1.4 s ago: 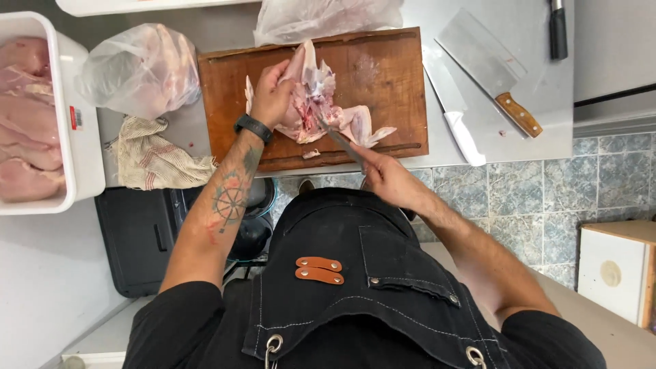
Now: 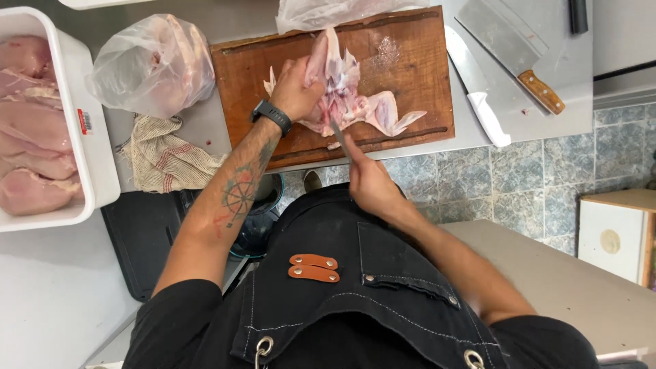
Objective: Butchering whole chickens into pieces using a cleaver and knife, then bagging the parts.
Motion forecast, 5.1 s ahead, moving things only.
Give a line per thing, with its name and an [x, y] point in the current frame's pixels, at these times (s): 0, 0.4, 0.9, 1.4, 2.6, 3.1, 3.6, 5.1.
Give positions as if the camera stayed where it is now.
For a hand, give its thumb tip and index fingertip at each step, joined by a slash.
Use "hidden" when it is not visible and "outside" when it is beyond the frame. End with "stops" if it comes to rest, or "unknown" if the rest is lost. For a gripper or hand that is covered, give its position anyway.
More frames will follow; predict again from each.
chicken carcass with wings: [338, 103] [344, 111] [343, 108] [343, 109] [345, 108] [336, 105] [323, 91] [330, 100]
boning knife with dark red handle: [344, 146] [361, 96] [386, 24] outside [398, 25] [433, 6] [409, 64] [312, 87]
left hand: [322, 82]/[319, 65] [337, 100]/[336, 89] [341, 89]/[336, 86] [344, 85]/[344, 82] [345, 74]/[342, 79] [356, 51]/[343, 65] [305, 58]/[300, 55] [310, 101]/[307, 117]
right hand: [358, 171]/[345, 133] [457, 105]/[449, 107] [376, 36]/[410, 7] [406, 9]/outside [376, 48]/[414, 29] [413, 24]/[458, 6] [438, 90]/[427, 65] [338, 127]/[317, 98]

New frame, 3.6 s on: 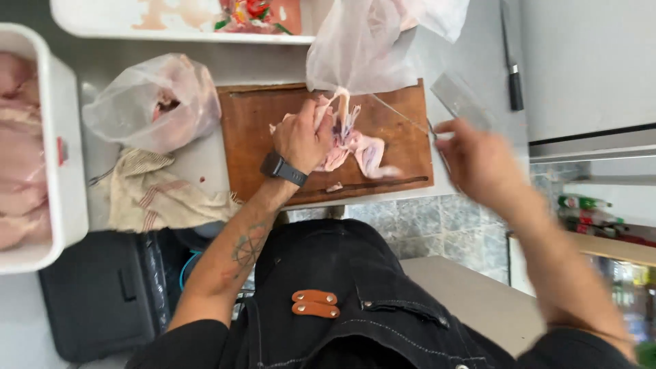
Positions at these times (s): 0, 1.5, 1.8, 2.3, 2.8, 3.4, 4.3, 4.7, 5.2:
chicken carcass with wings: [341, 141] [350, 152] [345, 150] [343, 149] [343, 149] [335, 150] [338, 152] [342, 151] [356, 145]
boning knife with dark red handle: [422, 128] [332, 137] [330, 137] [351, 147] [338, 144] [333, 125] [335, 130] [339, 157] [334, 156]
boneless chicken breast: hidden hidden hidden hidden hidden hidden [322, 159] [303, 164] [310, 166]
left hand: [329, 112]/[323, 108] [328, 148]/[322, 162] [327, 145]/[321, 162] [327, 148]/[321, 161] [324, 156]/[314, 167] [323, 162]/[314, 173] [319, 185]/[319, 188] [269, 180]/[270, 182] [314, 183]/[320, 156]
right hand: [446, 150]/[438, 131] [352, 174]/[338, 148] [354, 177]/[337, 152] [365, 185]/[352, 158] [360, 183]/[347, 158] [347, 167]/[335, 136] [348, 172]/[338, 143] [355, 192]/[342, 167] [362, 183]/[343, 160]

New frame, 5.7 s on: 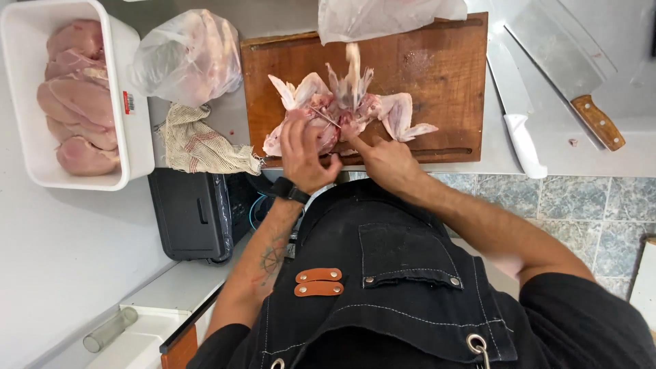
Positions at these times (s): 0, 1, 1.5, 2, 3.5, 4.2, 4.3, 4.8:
chicken carcass with wings: [346, 108] [342, 112] [342, 112] [345, 102] [364, 126] [350, 122] [336, 122] [332, 104]
boning knife with dark red handle: [336, 125] [338, 131] [530, 77] stops
cleaver with wooden handle: [566, 67] [566, 67] [566, 67] [575, 55] [421, 75] [430, 127] [437, 108] [438, 110]
boneless chicken breast: [300, 136] [205, 159] hidden hidden hidden hidden [88, 144] [88, 144]
left hand: [331, 153]/[318, 128] [156, 162]/[142, 160] [257, 112]/[245, 107] [344, 110]/[332, 73] [378, 138]/[376, 127] [344, 145]/[339, 122] [336, 133]/[318, 115] [343, 139]/[330, 152]
right hand: [370, 155]/[345, 133] [362, 161]/[332, 138] [518, 141]/[541, 94] [577, 95]/[592, 71] [451, 152]/[463, 164] [466, 166]/[479, 163] [466, 155]/[477, 150] [466, 156]/[479, 157]

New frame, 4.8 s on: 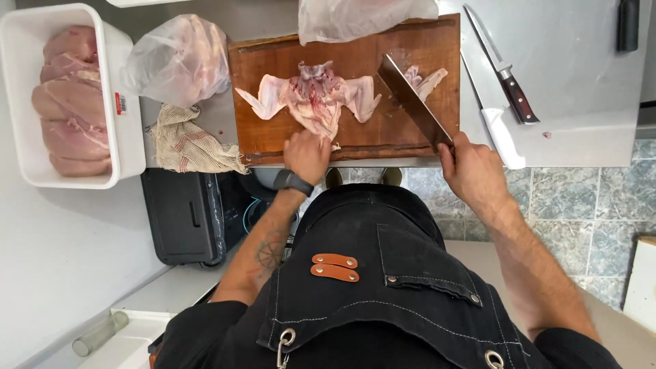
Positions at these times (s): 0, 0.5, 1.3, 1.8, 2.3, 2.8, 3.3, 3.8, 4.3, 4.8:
chicken carcass with wings: [316, 99] [327, 93] [339, 84] [345, 74] stops
cleaver with wooden handle: [417, 105] [420, 113] [363, 139] [369, 133] [471, 126] [471, 131] [509, 92] [567, 40] [557, 45] [544, 70]
chicken breastbone piece: [423, 82] [423, 82] [423, 82] [423, 82] [423, 82] [423, 82] [423, 82] [423, 82] [424, 88] [228, 92]
scrap of chicken skin: hidden hidden hidden [258, 113] [335, 155] [294, 128] [294, 128] [335, 119] [380, 110] [230, 113]
left hand: [327, 134]/[316, 148] [320, 105]/[327, 74] [314, 131]/[309, 123] [255, 121]/[258, 118] [332, 156]/[325, 149] [317, 141]/[301, 121] [328, 148]/[325, 151] [375, 108]/[385, 89] [439, 81]/[416, 83] [212, 90]/[231, 83]
right hand: [443, 147]/[456, 149] [447, 155]/[456, 156] [397, 178]/[403, 171] [398, 164]/[411, 165] [486, 180]/[490, 188] [510, 169]/[509, 158] [542, 139]/[539, 131] [564, 94]/[580, 81] [562, 99]/[579, 87] [299, 78]/[299, 70]

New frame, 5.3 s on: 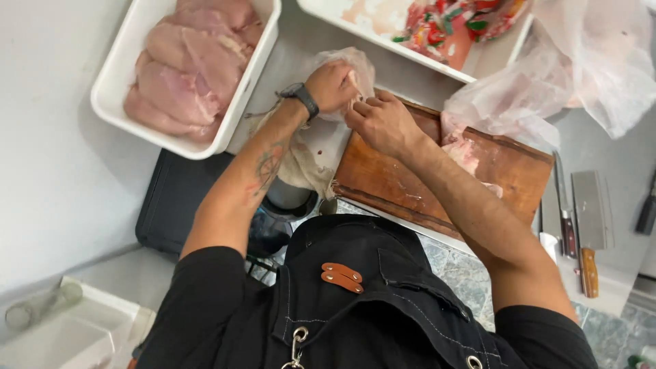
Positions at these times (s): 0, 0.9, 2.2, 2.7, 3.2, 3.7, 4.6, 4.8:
chicken carcass with wings: [461, 156] [459, 174] [648, 17] hidden hidden hidden hidden hidden
plastic bag of chicken bones: [341, 82] [332, 67] stops
loose, mostly empty plastic bag: [502, 105] [532, 98] [518, 107] stops
plastic bag of chicken wings: [605, 59] [605, 59] [653, 28] [622, 55] outside [620, 77] [615, 95] [628, 89]
left hand: [351, 81]/[343, 89] [474, 142]/[524, 91] unknown
right hand: [360, 121]/[355, 117] [439, 169]/[462, 142] outside/[653, 63] [652, 114]/outside outside outside [609, 103]/[620, 111] [633, 86]/[628, 101]

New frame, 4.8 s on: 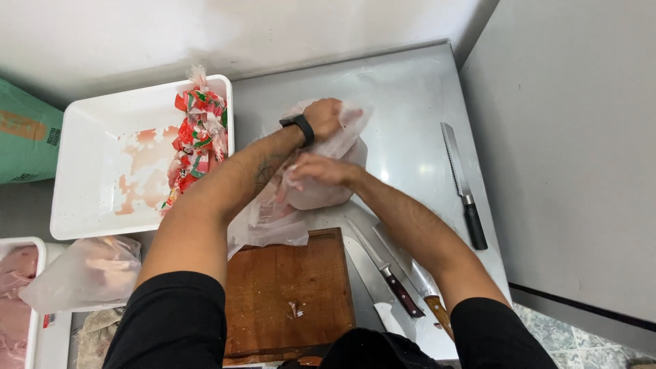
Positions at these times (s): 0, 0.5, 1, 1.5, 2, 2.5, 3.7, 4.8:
loose, mostly empty plastic bag: [269, 217] [269, 217] [269, 217] [269, 217] [269, 217] [269, 217] [269, 217] [205, 237]
plastic bag of chicken wings: [330, 159] [330, 162] [324, 160] [324, 157] [321, 162] [325, 152] [319, 164] [257, 238]
left hand: [345, 115]/[346, 116] [306, 184]/[313, 178] [324, 175]/[325, 180] [345, 154]/[337, 146] [329, 123]/[325, 133] [317, 171]/[304, 172] [325, 144]/[316, 152] [107, 242]/[97, 251]
right hand: [287, 181]/[297, 191] [294, 188]/[284, 147] [314, 157]/[318, 154] [330, 157]/[331, 151] [340, 165]/[342, 163] [310, 178]/[307, 162] [322, 154]/[331, 154] [225, 175]/[233, 190]

